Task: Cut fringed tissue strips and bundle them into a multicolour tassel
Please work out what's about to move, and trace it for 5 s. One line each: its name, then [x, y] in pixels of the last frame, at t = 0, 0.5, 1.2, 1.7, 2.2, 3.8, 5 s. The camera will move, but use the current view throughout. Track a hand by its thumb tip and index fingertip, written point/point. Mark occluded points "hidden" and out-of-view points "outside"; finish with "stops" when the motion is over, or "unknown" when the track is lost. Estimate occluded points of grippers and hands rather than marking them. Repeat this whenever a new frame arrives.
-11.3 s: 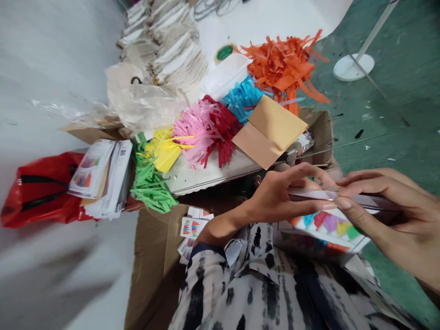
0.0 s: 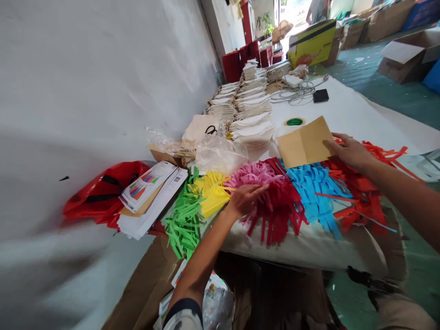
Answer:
orange fringed tissue strip: hidden hidden [374, 179] outside outside outside [427, 260]
left hand: [255, 197]/[268, 188] [345, 204]/[355, 206] [359, 182]/[362, 181] [343, 161]/[342, 161] [383, 198]/[397, 192] outside [406, 265]/[384, 257]
right hand: [328, 140]/[333, 139] [377, 192]/[368, 187] [380, 181]/[373, 182] unknown

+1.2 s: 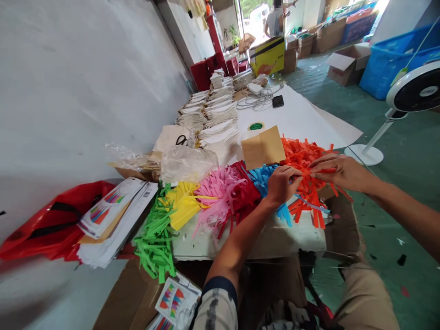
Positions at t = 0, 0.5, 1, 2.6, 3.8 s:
orange fringed tissue strip: [309, 172] [368, 175] outside [390, 211] [348, 232]
left hand: [300, 176]/[303, 174] [289, 159]/[289, 159] [314, 188]/[321, 181] [360, 212]/[356, 216] [334, 239]/[322, 236]

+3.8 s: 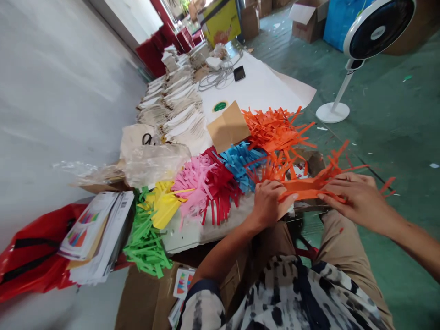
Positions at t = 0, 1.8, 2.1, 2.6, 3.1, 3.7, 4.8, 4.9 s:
orange fringed tissue strip: [307, 188] [312, 186] [304, 188] [319, 202] [309, 198] [306, 199] [319, 199] [315, 204]
left hand: [296, 197]/[288, 197] [315, 215]/[312, 196] [283, 208]/[289, 200] [318, 227]/[316, 206] [297, 204]/[295, 206] [292, 198]/[285, 201] [318, 222]/[317, 209] [313, 221]/[314, 210]
right hand: [321, 197]/[320, 196] [329, 207]/[314, 192] [322, 213]/[308, 198] [340, 220]/[323, 213] [328, 204]/[326, 198] [321, 197]/[332, 200] [332, 215]/[326, 205] [332, 216]/[322, 208]

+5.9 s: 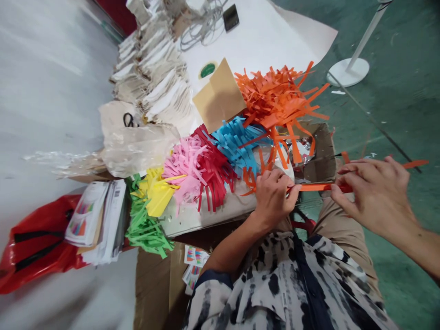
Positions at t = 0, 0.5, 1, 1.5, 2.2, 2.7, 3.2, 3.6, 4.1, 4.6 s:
orange fringed tissue strip: [315, 187] [315, 187] [318, 188] [316, 187] [314, 186] [313, 186] [315, 189] [308, 197] [291, 221] [261, 207]
left hand: [299, 187]/[290, 187] [302, 190]/[306, 188] [305, 200]/[309, 193] [311, 192]/[306, 188] [306, 188]/[300, 186] [299, 184]/[295, 184] [305, 201]/[308, 192] [310, 211]/[309, 209] [301, 220]/[301, 208] [259, 195]/[257, 189]
right hand: [332, 188]/[341, 187] [335, 200]/[319, 190] [337, 197]/[328, 188] [336, 191]/[328, 185] [327, 188]/[333, 182] [332, 187]/[336, 183] [328, 197]/[321, 190] [336, 205]/[312, 203] [317, 196]/[308, 190] [257, 179]/[259, 175]

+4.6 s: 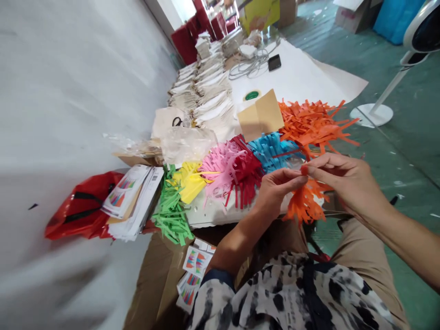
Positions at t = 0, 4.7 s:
orange fringed tissue strip: [305, 194] [284, 211]
left hand: [310, 180]/[302, 181] [303, 199]/[296, 196]
right hand: [306, 171]/[305, 171] [313, 212]/[306, 197]

